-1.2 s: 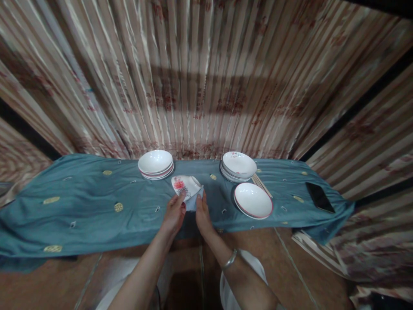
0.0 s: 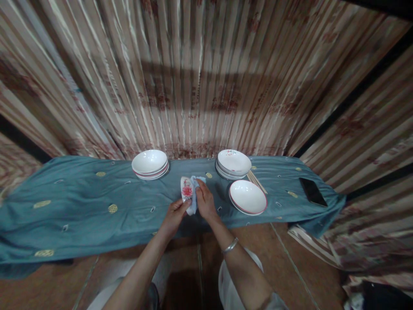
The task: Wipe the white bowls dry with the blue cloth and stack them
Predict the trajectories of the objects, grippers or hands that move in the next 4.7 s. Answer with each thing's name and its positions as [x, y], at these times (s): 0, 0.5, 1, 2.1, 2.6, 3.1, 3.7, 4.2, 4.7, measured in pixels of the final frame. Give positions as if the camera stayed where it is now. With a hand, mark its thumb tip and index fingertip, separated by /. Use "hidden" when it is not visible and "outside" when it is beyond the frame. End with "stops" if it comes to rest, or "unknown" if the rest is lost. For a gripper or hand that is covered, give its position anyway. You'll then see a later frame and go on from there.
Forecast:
white bowl with red flower pattern: [188, 193] [189, 196] [179, 193] [187, 192] [195, 198] [197, 200] [184, 192] [184, 188] [182, 187]
blue cloth: [196, 192] [202, 191] [192, 200] [188, 210] [198, 194] [207, 190] [202, 198] [191, 207] [195, 208]
left hand: [195, 201]/[195, 198] [191, 200]/[191, 199] [181, 193]/[181, 193] [190, 205]/[192, 205] [199, 215]/[202, 216] [198, 212]/[200, 212] [185, 195]/[188, 193] [189, 197]/[191, 197] [188, 198]/[188, 198]
right hand: [198, 187]/[193, 179] [198, 184]/[193, 185] [197, 193]/[192, 189] [188, 206]/[180, 194] [198, 186]/[191, 179] [199, 185]/[196, 186] [193, 186]/[189, 191] [188, 197]/[188, 203] unknown

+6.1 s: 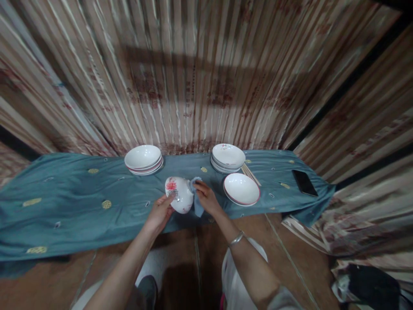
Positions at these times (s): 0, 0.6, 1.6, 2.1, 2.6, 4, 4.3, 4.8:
white bowl with red flower pattern: [179, 194] [178, 194] [190, 195] [191, 196] [194, 201] [186, 197] stops
blue cloth: [197, 198] [190, 202] [199, 197] [205, 194] [212, 191] [194, 182] [177, 186] [183, 216]
left hand: [178, 194]/[180, 193] [179, 194]/[182, 193] [193, 206]/[196, 206] [197, 212]/[199, 213] [200, 219]/[204, 219] [179, 208]/[177, 200] [179, 209]/[177, 201] [176, 213]/[178, 203]
right hand: [196, 191]/[189, 187] [190, 199]/[183, 190] [204, 193]/[200, 199] unknown

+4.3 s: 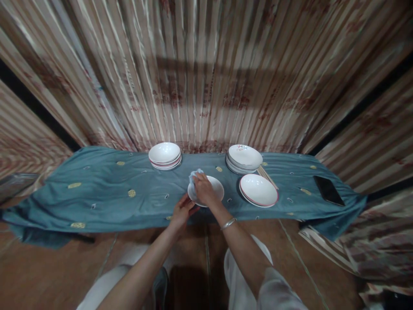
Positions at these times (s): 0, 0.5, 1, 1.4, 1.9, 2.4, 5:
white bowl with red flower pattern: [206, 191] [206, 190] [206, 190] [229, 176] [267, 182] [261, 184] [259, 188]
blue cloth: [194, 181] [201, 209] [235, 223] [257, 208] [291, 211] [277, 212] hidden
left hand: [197, 201]/[195, 194] [195, 204]/[196, 196] [195, 200]/[193, 195] [215, 187]/[211, 182] [253, 187]/[249, 183] [252, 190]/[250, 183] [165, 170]/[157, 162]
right hand: [196, 183]/[191, 179] [203, 203]/[195, 206] [226, 208]/[221, 211] [254, 188]/[246, 180] [291, 190]/[280, 191] [276, 194]/[271, 193] unknown

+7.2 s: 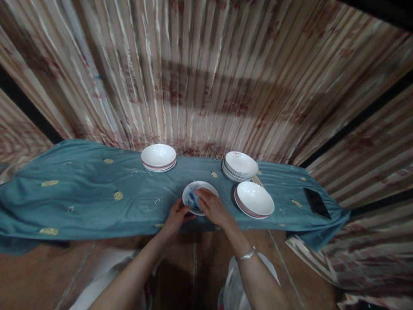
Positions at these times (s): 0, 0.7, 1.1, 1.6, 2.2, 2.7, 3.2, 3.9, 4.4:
blue cloth: [194, 198] [198, 188] [208, 198] [204, 207] [209, 187] [219, 192] [207, 208] [208, 196] [211, 213]
white bowl: [200, 197] [201, 198] [204, 197] [209, 196] stops
left hand: [192, 205]/[189, 199] [193, 207]/[190, 200] [195, 202]/[192, 195] [199, 198]/[196, 191] [204, 201]/[199, 191] [202, 201]/[198, 191] stops
right hand: [200, 200]/[193, 192] [199, 196]/[193, 188] [210, 201]/[207, 202] [205, 201]/[197, 202] [211, 191]/[208, 180] [220, 202]/[214, 189] [211, 210]/[204, 208] [209, 203]/[203, 195] [211, 207]/[205, 211]

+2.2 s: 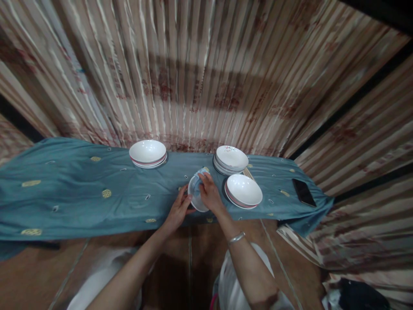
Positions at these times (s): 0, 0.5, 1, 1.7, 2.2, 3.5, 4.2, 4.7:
blue cloth: [199, 181] [209, 186] [197, 202] [198, 190] [201, 206] [201, 185] [206, 202] [195, 211]
right hand: [201, 185]/[198, 174] [210, 195]/[204, 183] [201, 203]/[195, 202] [199, 197]/[193, 189] [202, 201]/[196, 205] [210, 185]/[207, 177] [215, 204]/[211, 206] [200, 210]/[195, 212]

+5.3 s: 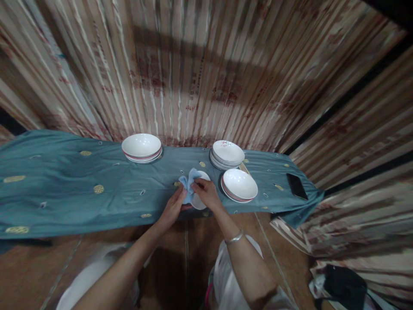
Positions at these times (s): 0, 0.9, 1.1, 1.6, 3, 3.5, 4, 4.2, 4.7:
blue cloth: [188, 185] [195, 189] [193, 193] [193, 183] [195, 202] [201, 189] [199, 183] [199, 182] [202, 180]
white bowl: [199, 189] [199, 189] [199, 189] [199, 190] [194, 186] [182, 183] [180, 183] [179, 183] [178, 180]
left hand: [187, 190]/[189, 184] [195, 203]/[188, 181] [195, 203]/[187, 181] [195, 203]/[187, 180] [189, 199]/[181, 180] [180, 194]/[175, 179] [180, 200]/[174, 181] [181, 202]/[185, 193] [182, 193]/[185, 193]
right hand: [191, 184]/[190, 188] [197, 192]/[196, 191] [194, 197]/[192, 198] [194, 181]/[192, 183] [199, 198]/[199, 200] [202, 184]/[203, 189] unknown

